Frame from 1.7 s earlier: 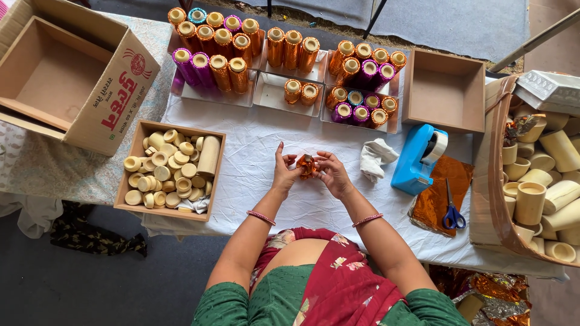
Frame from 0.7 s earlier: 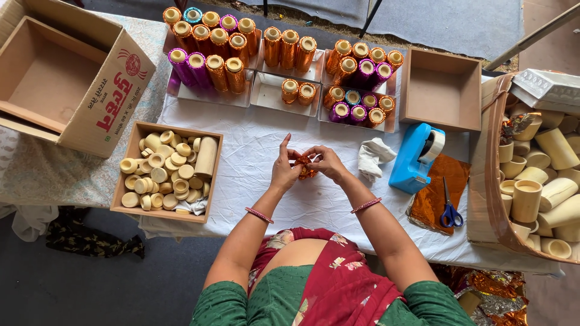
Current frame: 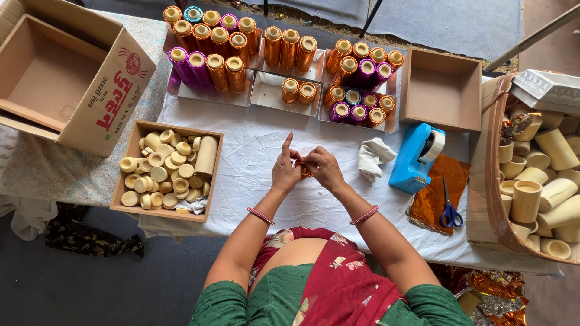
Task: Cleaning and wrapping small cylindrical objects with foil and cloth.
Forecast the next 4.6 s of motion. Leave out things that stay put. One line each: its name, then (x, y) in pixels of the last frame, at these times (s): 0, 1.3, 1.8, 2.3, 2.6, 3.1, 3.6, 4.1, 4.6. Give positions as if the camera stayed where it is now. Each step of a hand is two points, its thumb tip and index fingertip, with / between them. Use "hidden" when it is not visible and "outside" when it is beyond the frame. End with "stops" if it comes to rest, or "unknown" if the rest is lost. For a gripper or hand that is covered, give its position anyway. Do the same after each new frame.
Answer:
left hand: (299, 165)/(290, 133) (305, 174)/(299, 148) (305, 175)/(302, 151) stops
right hand: (306, 164)/(303, 159) (310, 173)/(306, 165) (312, 149)/(307, 146) (308, 158)/(307, 153) (312, 161)/(315, 158) (314, 157)/(322, 145) (310, 165)/(311, 166) (307, 159)/(313, 141) (305, 159)/(314, 145)

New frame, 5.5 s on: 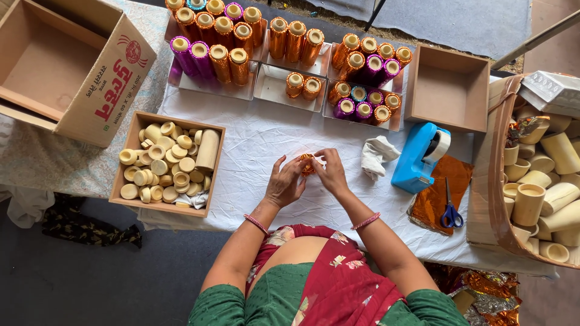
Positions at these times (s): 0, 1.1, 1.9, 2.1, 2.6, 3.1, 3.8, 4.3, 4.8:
small cylinder wrapped in orange foil: (306, 165) (301, 163) (303, 166) (307, 161) (313, 163) (317, 167) (318, 172) (317, 161) (315, 167)
left hand: (303, 179)/(302, 157) (310, 169)/(283, 136) (313, 175)/(303, 154) (314, 176)/(304, 154) (322, 177)/(301, 159) (324, 181)/(304, 154) (319, 182)/(314, 162) (323, 177)/(299, 157) (321, 180)/(312, 166)
right hand: (313, 160)/(314, 154) (321, 158)/(322, 156) (304, 180)/(310, 170) (310, 176)/(315, 171) (315, 172)/(322, 165) (334, 158)/(338, 151) (329, 163)/(337, 155) (316, 177)/(319, 168) (317, 175)/(325, 168)

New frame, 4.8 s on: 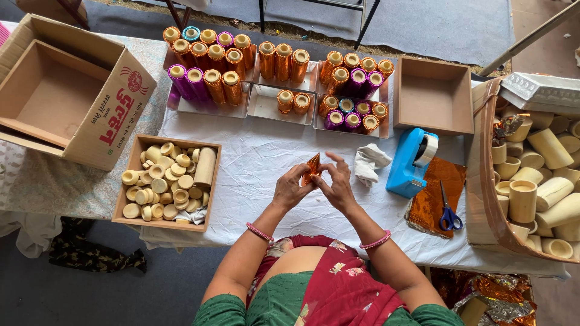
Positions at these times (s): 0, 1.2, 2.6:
left hand: (318, 183)/(308, 169) (313, 184)/(311, 167) (308, 173)/(303, 170)

